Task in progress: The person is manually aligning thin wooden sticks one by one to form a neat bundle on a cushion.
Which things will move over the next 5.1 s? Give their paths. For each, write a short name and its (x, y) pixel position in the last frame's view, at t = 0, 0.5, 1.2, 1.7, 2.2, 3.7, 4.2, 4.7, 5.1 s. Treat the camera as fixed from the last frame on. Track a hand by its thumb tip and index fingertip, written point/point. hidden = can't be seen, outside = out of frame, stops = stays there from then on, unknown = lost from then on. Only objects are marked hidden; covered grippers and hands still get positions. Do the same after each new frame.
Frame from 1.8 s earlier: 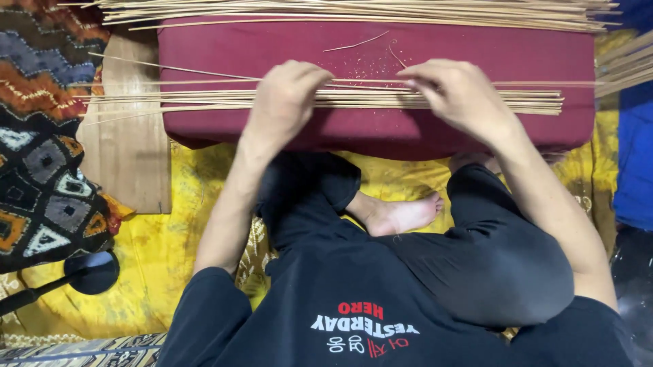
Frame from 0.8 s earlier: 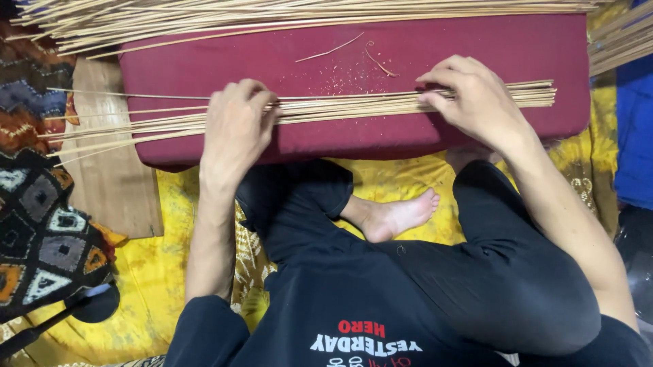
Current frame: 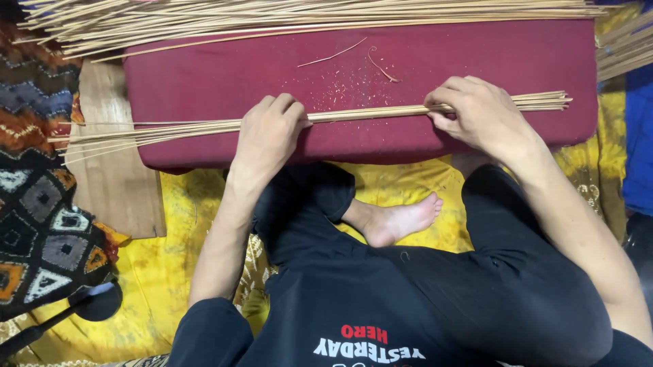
small bundle of thin wooden sticks: (318, 116) (319, 119) (304, 135) stops
thin wooden stick: hidden hidden hidden (345, 35) (351, 35) (259, 129) (251, 128) (247, 123) (247, 129)
left hand: (309, 125)/(300, 121) (313, 132)/(312, 113) (322, 38)/(325, 32) (327, 33)/(324, 26) (362, 40)/(337, 26) (354, 120)/(359, 116) (351, 115)/(363, 112) (348, 111)/(355, 105) (355, 109)/(363, 106)
right hand: (432, 117)/(435, 108) (426, 113)/(426, 97) (403, 36)/(403, 30) (403, 31)/(407, 26) (393, 31)/(393, 28) (381, 115)/(375, 111) (389, 112)/(380, 108) (408, 101)/(402, 106) (412, 100)/(402, 100)

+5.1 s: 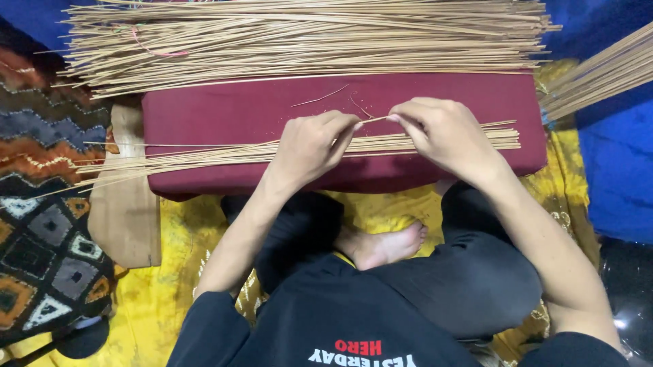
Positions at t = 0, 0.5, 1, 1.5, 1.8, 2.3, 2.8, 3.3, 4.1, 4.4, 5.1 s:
thin wooden stick: (255, 144) (244, 143) (246, 145) (244, 145) (244, 146) (245, 146) (245, 147) (245, 146) (239, 143) (234, 137) (230, 147)
left hand: (351, 126)/(358, 123) (358, 137)/(360, 139) (361, 134)/(359, 131) (354, 136)/(354, 134) (353, 138)/(348, 136) (355, 139)/(357, 137) (357, 143)/(346, 143) (356, 143)/(347, 142) (358, 127)/(367, 124) (359, 128)/(367, 126) (359, 129)/(362, 130)
right hand: (400, 117)/(392, 118) (384, 133)/(378, 133) (388, 125)/(399, 137) (384, 130)/(392, 142) (382, 141)/(391, 146) (385, 135)/(392, 149) (387, 136)/(397, 155) (386, 135)/(396, 155) (384, 128)/(392, 141) (378, 130)/(390, 144) (382, 132)/(378, 138)

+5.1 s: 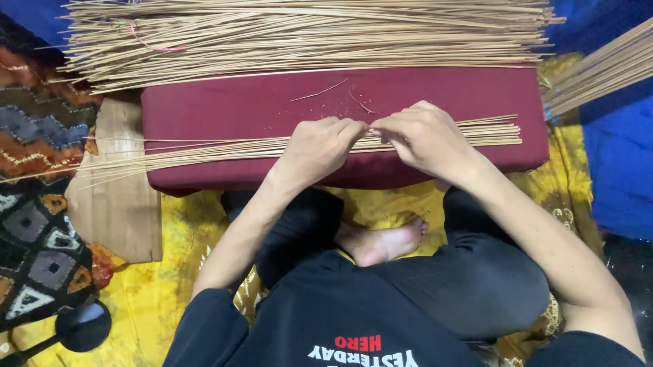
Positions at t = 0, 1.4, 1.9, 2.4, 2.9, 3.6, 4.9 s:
thin wooden stick: (230, 145) (220, 122) (222, 128) (230, 141) (246, 130) (270, 132) (339, 135)
left hand: (360, 126)/(362, 127) (340, 128)/(338, 131) (359, 134)/(353, 132) (359, 131)/(364, 129) (351, 126)/(351, 127) (347, 129)/(348, 131) (339, 139)/(344, 145)
right hand: (383, 130)/(378, 135) (401, 127)/(398, 143) (394, 129)/(388, 141) (399, 125)/(397, 140) (402, 124)/(403, 139) (383, 128)/(390, 143) (381, 137)/(383, 151)

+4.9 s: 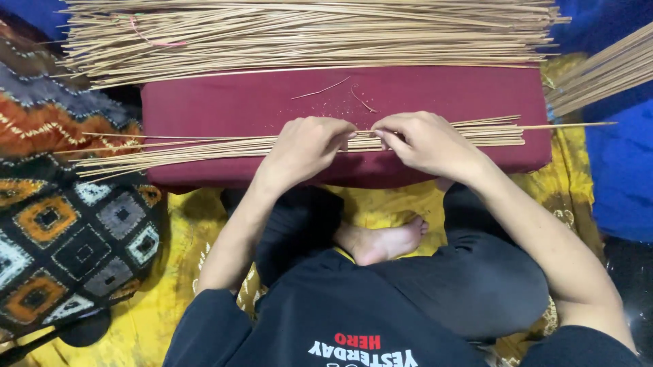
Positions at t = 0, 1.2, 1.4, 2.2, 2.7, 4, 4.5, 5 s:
thin wooden stick: (342, 133) (427, 133) (432, 124) (484, 135) (517, 144) (557, 185) (529, 187) (506, 162)
left hand: (342, 136)/(347, 142) (335, 135)/(341, 137) (332, 134)/(340, 132) (328, 131)/(335, 129) (348, 142)/(357, 138) (340, 146)/(350, 144) (337, 125)/(346, 122) (265, 104)/(276, 100)
right hand: (384, 134)/(386, 148) (378, 137)/(373, 142) (385, 129)/(373, 130) (389, 135)/(380, 140) (379, 141)/(386, 155) (366, 146)/(367, 158) (364, 128)/(364, 144) (365, 127)/(352, 134)

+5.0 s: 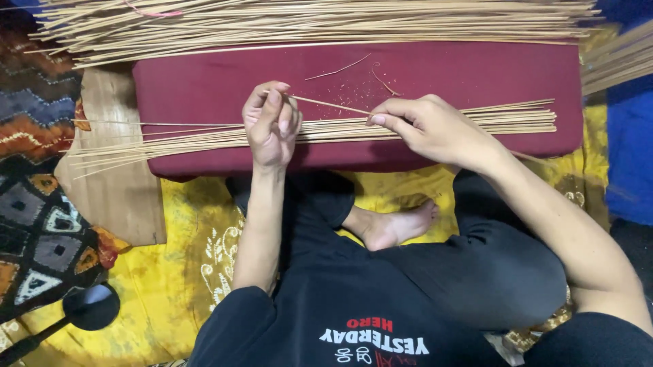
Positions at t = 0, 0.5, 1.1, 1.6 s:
thin wooden stick: (531, 158) (503, 128) (445, 113) (421, 110)
left hand: (273, 92)/(285, 87) (305, 103)/(317, 96) (323, 109)/(335, 104) (324, 116)/(338, 110)
right hand: (381, 118)/(367, 125) (392, 115)/(379, 119) (400, 110)/(396, 120) (399, 111)/(403, 124)

